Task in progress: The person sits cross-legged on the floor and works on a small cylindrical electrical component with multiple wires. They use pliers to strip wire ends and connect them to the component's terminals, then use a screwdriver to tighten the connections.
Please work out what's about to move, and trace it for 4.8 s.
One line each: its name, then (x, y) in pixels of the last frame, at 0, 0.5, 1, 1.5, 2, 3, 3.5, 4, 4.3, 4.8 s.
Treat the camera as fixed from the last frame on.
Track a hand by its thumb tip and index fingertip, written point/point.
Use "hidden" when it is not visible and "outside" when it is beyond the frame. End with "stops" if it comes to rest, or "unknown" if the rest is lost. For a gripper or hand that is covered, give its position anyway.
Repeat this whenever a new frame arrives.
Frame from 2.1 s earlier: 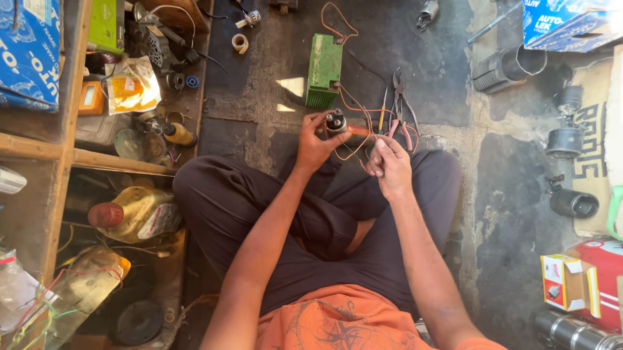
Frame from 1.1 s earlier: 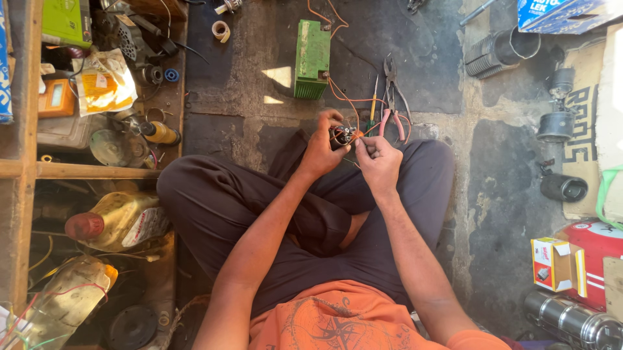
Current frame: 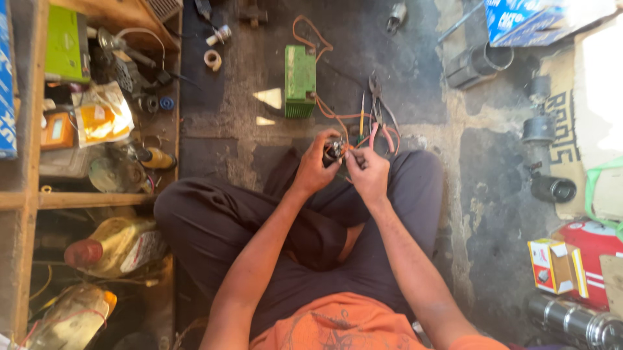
left hand: (340, 160)/(334, 134) (336, 157)/(335, 142) (335, 164)/(338, 148) (334, 160)/(336, 146) (336, 145)/(336, 143) (334, 146)/(339, 146) (343, 156)/(339, 149) (339, 151)/(336, 148) (336, 151)/(335, 144) (337, 160)/(337, 146)
right hand: (348, 152)/(351, 153) (344, 152)/(346, 147) (347, 147)/(349, 144) (338, 157)/(341, 148) (337, 161)/(338, 153) (349, 142)/(349, 143) (348, 147)/(350, 145) (345, 151)/(349, 135) (343, 151)/(342, 141) (343, 154)/(342, 147)

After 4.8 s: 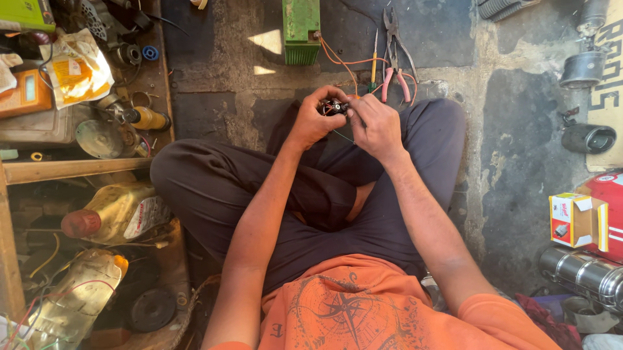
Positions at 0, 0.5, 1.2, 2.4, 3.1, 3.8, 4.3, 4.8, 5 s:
left hand: (344, 118)/(344, 101) (343, 118)/(343, 102) (339, 108)/(341, 96) (346, 116)/(348, 100) (344, 116)/(347, 102) (336, 101)/(340, 92) (344, 111)/(346, 97) stops
right hand: (351, 110)/(349, 103) (356, 108)/(355, 98) (349, 107)/(351, 98) (353, 112)/(356, 104) (359, 104)/(356, 105) (348, 110)/(347, 99) (348, 109)/(351, 99) (356, 106)/(362, 96) (362, 104)/(354, 102)

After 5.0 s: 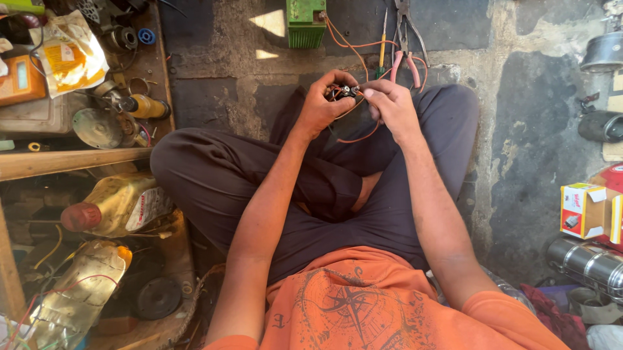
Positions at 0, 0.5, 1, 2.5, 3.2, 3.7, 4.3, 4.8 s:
thin orange wire: (364, 91) (367, 94) (366, 93) (364, 90) (363, 86) stops
left hand: (353, 103)/(353, 86) (352, 104)/(354, 86) (352, 102)/(354, 83) (351, 96)/(350, 85) (354, 92)/(351, 85) (352, 90)/(351, 85) (350, 89)/(348, 89) (348, 93)/(349, 89)
right hand: (369, 92)/(361, 90) (369, 83)/(367, 85) (374, 83)/(382, 79) (366, 88)/(363, 80) (359, 91)/(364, 83) (363, 88)/(366, 80) (359, 93)/(364, 79) (356, 93)/(357, 88)

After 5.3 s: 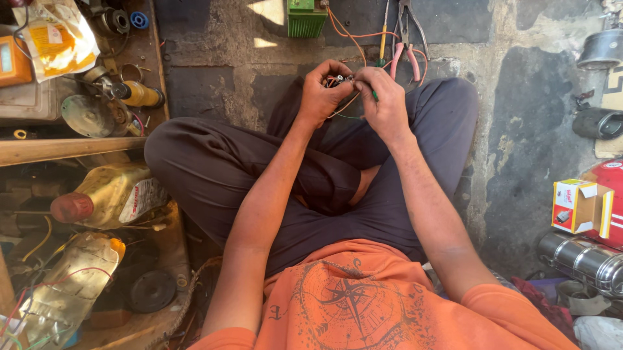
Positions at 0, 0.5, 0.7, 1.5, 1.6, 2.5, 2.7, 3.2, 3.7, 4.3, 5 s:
right hand: (358, 81)/(357, 75) (359, 79)/(356, 81) (360, 76)/(363, 68) (361, 84)/(362, 93) (369, 79)/(361, 88) (361, 77)/(360, 76) (362, 77)/(366, 66) (358, 81)/(357, 73) (359, 87)/(363, 70) (361, 78)/(367, 66) (358, 87)/(367, 64)

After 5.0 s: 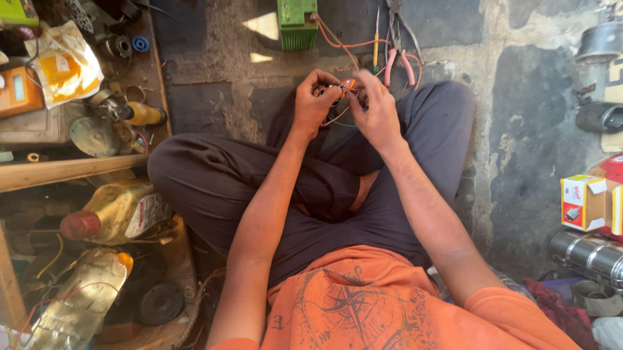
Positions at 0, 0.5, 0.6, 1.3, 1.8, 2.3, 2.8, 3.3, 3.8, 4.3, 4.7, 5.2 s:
left hand: (338, 89)/(334, 85) (342, 92)/(339, 85) (343, 95)/(341, 88) (340, 93)/(338, 88) (349, 98)/(346, 92) (339, 87)/(338, 80) (335, 81)/(335, 80) (338, 87)/(337, 86) (335, 86)/(334, 83) (341, 90)/(338, 86) (339, 86)/(337, 85) (338, 84)/(342, 83)
right hand: (349, 94)/(356, 72) (350, 93)/(351, 86) (354, 94)/(355, 89) (347, 108)/(348, 92) (356, 97)/(357, 94) (351, 102)/(356, 75) (344, 98)/(348, 81) (349, 88)/(349, 82) (340, 95)/(341, 85) (345, 94)/(345, 91) (344, 98)/(345, 84) (343, 97)/(346, 85)

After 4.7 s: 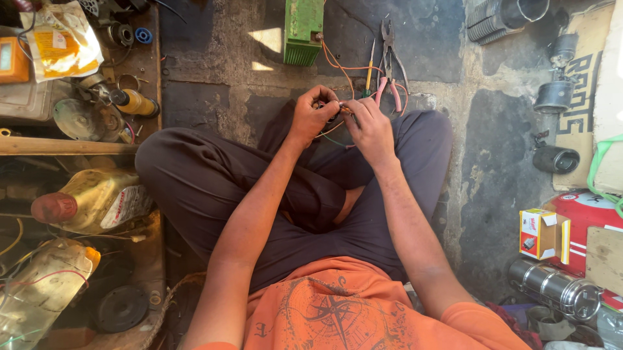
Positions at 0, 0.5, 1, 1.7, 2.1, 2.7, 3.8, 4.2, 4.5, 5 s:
small black and metal cylindrical component: (323, 106) (327, 109) (318, 98) (316, 100) (324, 102) (326, 99) (324, 98) (319, 92) stops
pink-handled needle-nose pliers: (389, 79) (389, 79) (390, 79) (396, 103) (364, 114) (360, 115) (362, 128) (370, 125) (372, 116) (372, 114)
thin orange wire: (351, 100) (352, 102) (353, 91) (353, 81) (355, 87) (353, 92) stops
left hand: (337, 104)/(335, 103) (337, 102)/(340, 102) (332, 98)/(333, 92) (318, 87)/(323, 80) (327, 93)/(332, 88) (331, 94)/(333, 88) (336, 107)/(336, 98) (330, 94)/(334, 86) stops
right hand: (343, 115)/(346, 102) (343, 114)/(348, 103) (384, 82)/(396, 87) (396, 118)/(389, 110) (381, 137)/(365, 119) (370, 133)/(360, 119) (378, 155)/(365, 142) (380, 145)/(369, 130) (376, 128)/(380, 116) (370, 121)/(378, 108)

